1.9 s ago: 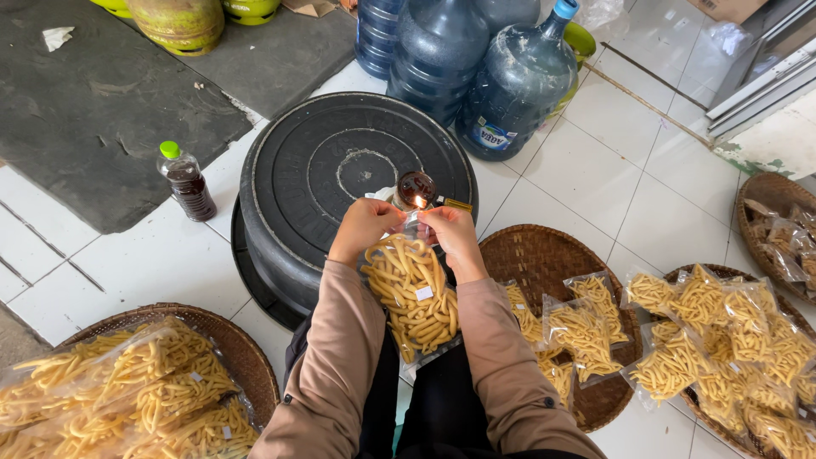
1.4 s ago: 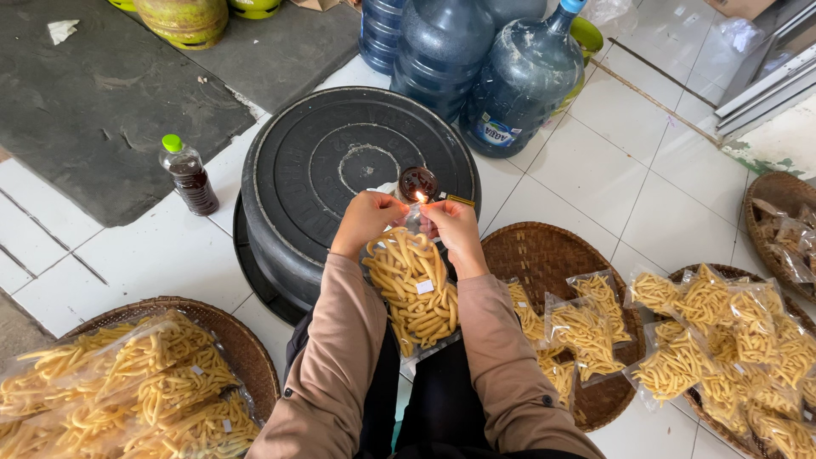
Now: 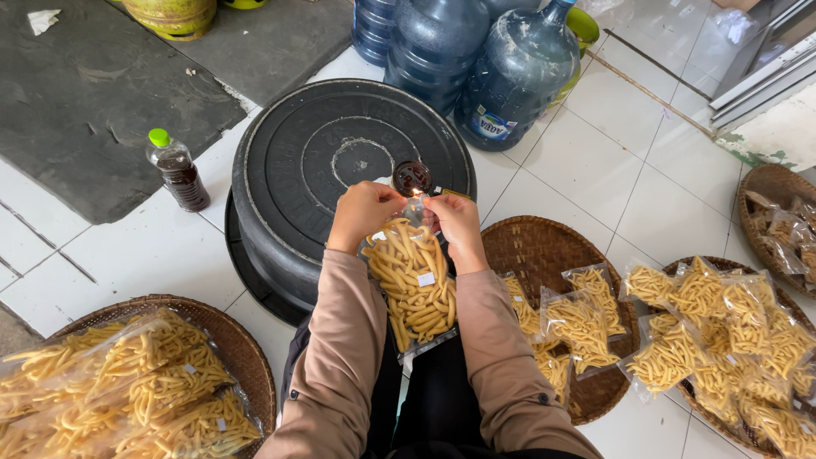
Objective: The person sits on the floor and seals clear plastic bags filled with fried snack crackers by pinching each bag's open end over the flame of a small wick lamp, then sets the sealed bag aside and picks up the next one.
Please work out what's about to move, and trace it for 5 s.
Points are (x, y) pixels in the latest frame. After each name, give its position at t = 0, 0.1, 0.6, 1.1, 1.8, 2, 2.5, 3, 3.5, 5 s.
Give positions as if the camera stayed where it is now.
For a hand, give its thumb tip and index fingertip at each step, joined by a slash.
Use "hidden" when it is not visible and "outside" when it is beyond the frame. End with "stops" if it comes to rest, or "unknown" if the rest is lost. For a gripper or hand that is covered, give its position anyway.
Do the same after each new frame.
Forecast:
clear plastic bag of yellow stick crackers: (412, 278) (412, 279) (418, 276) (419, 272) (423, 269) (424, 268) (427, 267) (432, 266) (436, 264) (451, 262)
left hand: (402, 201)/(401, 203) (403, 201)/(402, 203) (403, 200)/(402, 203) (400, 199)/(398, 202) (396, 198)/(392, 204) (395, 197)/(391, 203) (395, 197)/(390, 205) (396, 198)/(392, 196) (397, 202)/(388, 185) (410, 196)/(386, 188)
right hand: (428, 199)/(428, 206) (428, 199)/(429, 206) (437, 197)/(437, 204) (441, 195)/(440, 201) (446, 193)/(445, 199) (448, 193)/(448, 199) (454, 192)/(453, 198) (460, 192)/(459, 199) (467, 192)/(465, 198) (489, 192)/(485, 200)

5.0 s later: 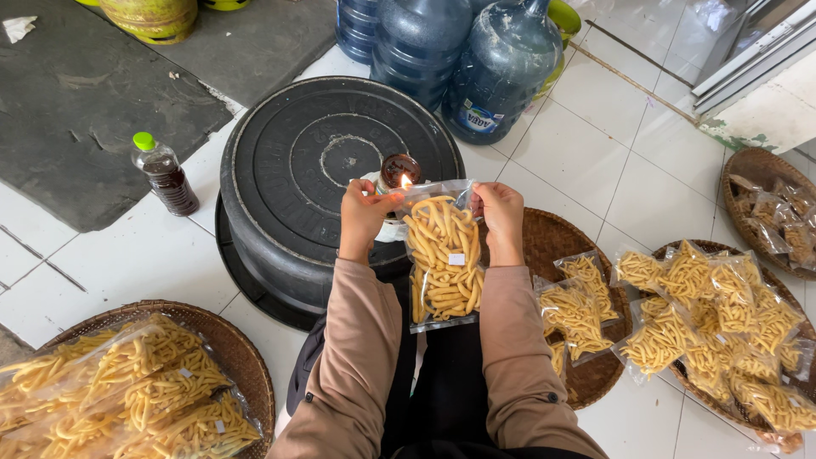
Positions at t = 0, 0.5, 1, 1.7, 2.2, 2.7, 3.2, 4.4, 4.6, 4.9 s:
clear plastic bag of yellow stick crackers: (444, 255) (448, 254) (451, 254) (455, 255) (455, 256) (447, 255) (440, 256) (423, 256) (421, 257) (416, 258)
left hand: (400, 191)/(375, 184) (401, 188)/(376, 186) (406, 188)/(380, 187) (410, 189)/(384, 186) (410, 189)/(385, 186) (400, 189)/(375, 187) (393, 190)/(368, 188) (367, 195)/(345, 197) (364, 196)/(341, 198) (359, 199)/(335, 201)
right hand: (478, 184)/(475, 192) (482, 184)/(480, 193) (487, 185)/(484, 193) (492, 186)/(489, 194) (493, 187)/(489, 195) (483, 185)/(480, 194) (474, 184)/(472, 193) (451, 182)/(450, 189) (447, 183)/(446, 190) (441, 183)/(440, 191)

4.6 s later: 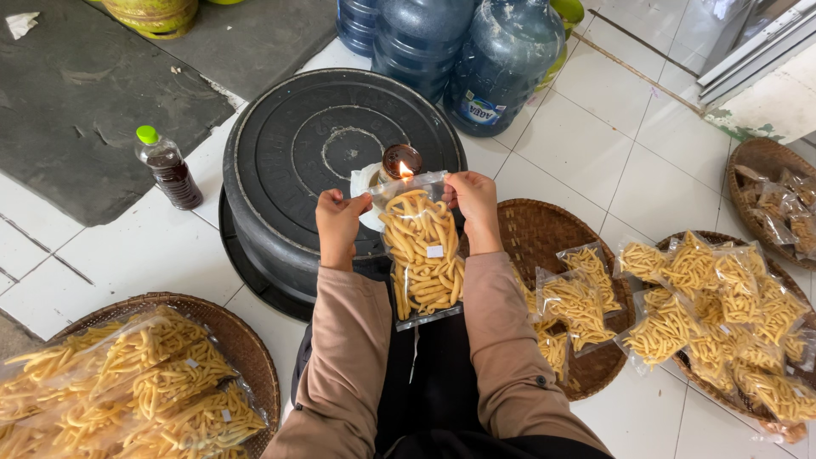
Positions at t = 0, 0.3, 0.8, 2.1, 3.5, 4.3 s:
clear plastic bag of yellow stick crackers: (423, 249) (418, 250) (412, 252) (399, 256) (434, 247) (448, 245)
left hand: (366, 188)/(343, 190) (361, 191)/(337, 193) (350, 195)/(328, 198) (331, 202)/(307, 204) (379, 181)/(357, 182) (401, 178)/(375, 178)
right hand: (448, 174)/(448, 182) (442, 174)/(442, 182) (433, 175)/(433, 182) (414, 177)/(417, 187) (459, 171)/(458, 179) (483, 175)/(482, 183)

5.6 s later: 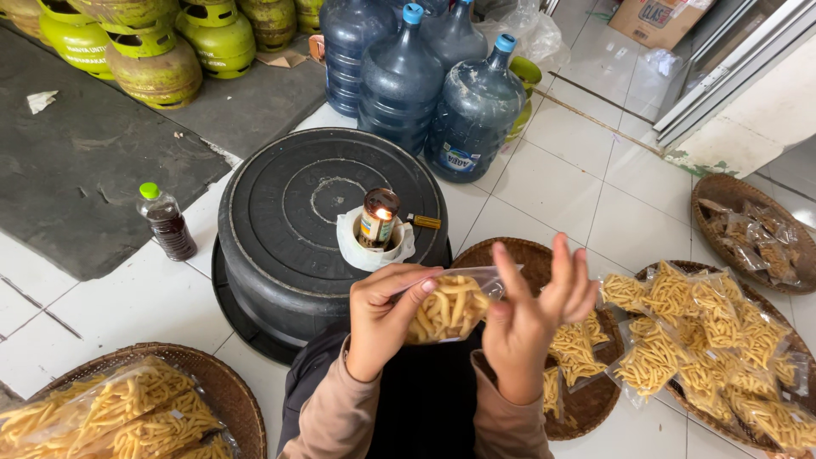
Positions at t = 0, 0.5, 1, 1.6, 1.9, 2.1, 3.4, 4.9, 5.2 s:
clear plastic bag of yellow stick crackers: (449, 306) (439, 342) (444, 330) (440, 339) (426, 331) (440, 323) (425, 285) (426, 269) (429, 267)
left hand: (432, 284)/(436, 271) (433, 322)/(434, 308) (428, 324)/(428, 314) (422, 339)/(403, 285) (417, 334)/(400, 292) (425, 323)/(421, 306) (389, 243)/(393, 245) (394, 230)/(397, 230) (396, 229)/(398, 231)
right hand: (498, 299)/(496, 247) (475, 304)/(471, 299) (467, 320)/(480, 279) (468, 328)/(499, 293) (467, 333)/(490, 317) (477, 304)/(482, 294) (417, 226)/(408, 227) (422, 210)/(422, 215) (427, 207)/(428, 213)

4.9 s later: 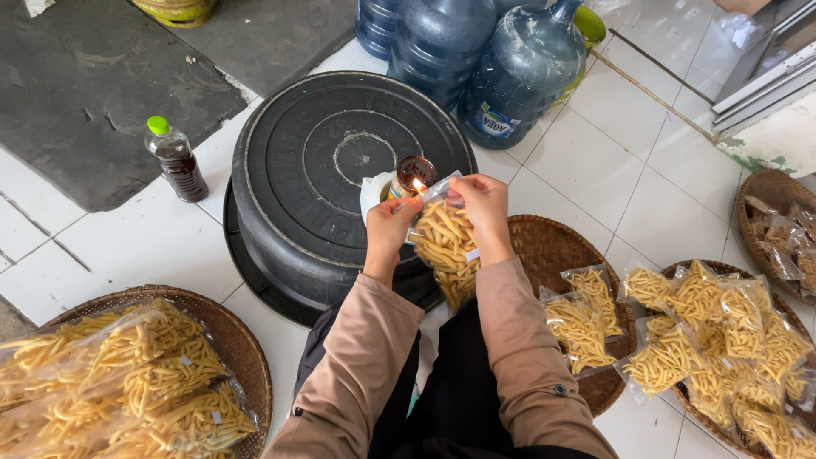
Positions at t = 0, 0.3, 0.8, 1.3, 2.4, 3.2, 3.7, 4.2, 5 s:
left hand: (421, 197)/(423, 197) (423, 197)/(424, 198) (418, 197)/(420, 197) (411, 199)/(414, 198) (404, 201)/(407, 205) (397, 206)/(403, 209) (399, 203)/(402, 211) stops
right hand: (453, 178)/(452, 184) (458, 175)/(458, 181) (453, 174)/(454, 180) (446, 172)/(446, 179) (437, 174)/(437, 178) (434, 176)/(435, 182) (434, 176)/(434, 182) (443, 171)/(443, 177) (443, 173)/(442, 179)

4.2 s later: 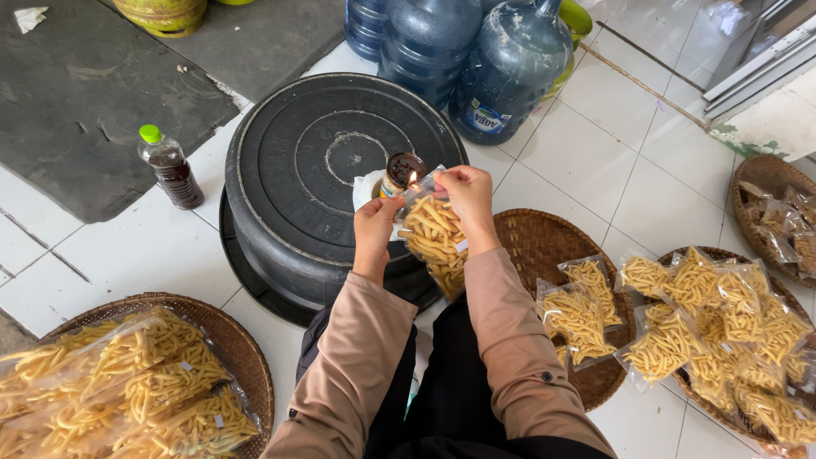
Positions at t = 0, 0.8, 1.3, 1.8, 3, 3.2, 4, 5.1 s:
clear plastic bag of yellow stick crackers: (436, 235) (436, 236) (433, 240) (431, 249) (479, 283) (558, 275) (576, 316) (590, 340)
clear plastic bag of yellow stick crackers: hidden hidden hidden hidden hidden hidden (101, 399) (428, 209)
left hand: (401, 194)/(403, 201) (398, 199)/(400, 206) (387, 203)/(395, 211) (399, 217)/(398, 216) (444, 279)/(431, 252) (329, 257)/(295, 230) (122, 332)/(132, 336) (357, 200)/(326, 158)
right hand: (434, 167)/(435, 174) (434, 170)/(435, 176) (425, 175)/(426, 182) (454, 205)/(452, 204) (530, 251)/(534, 251) (643, 252)/(647, 249) (558, 332)/(563, 340) (439, 227)/(437, 178)

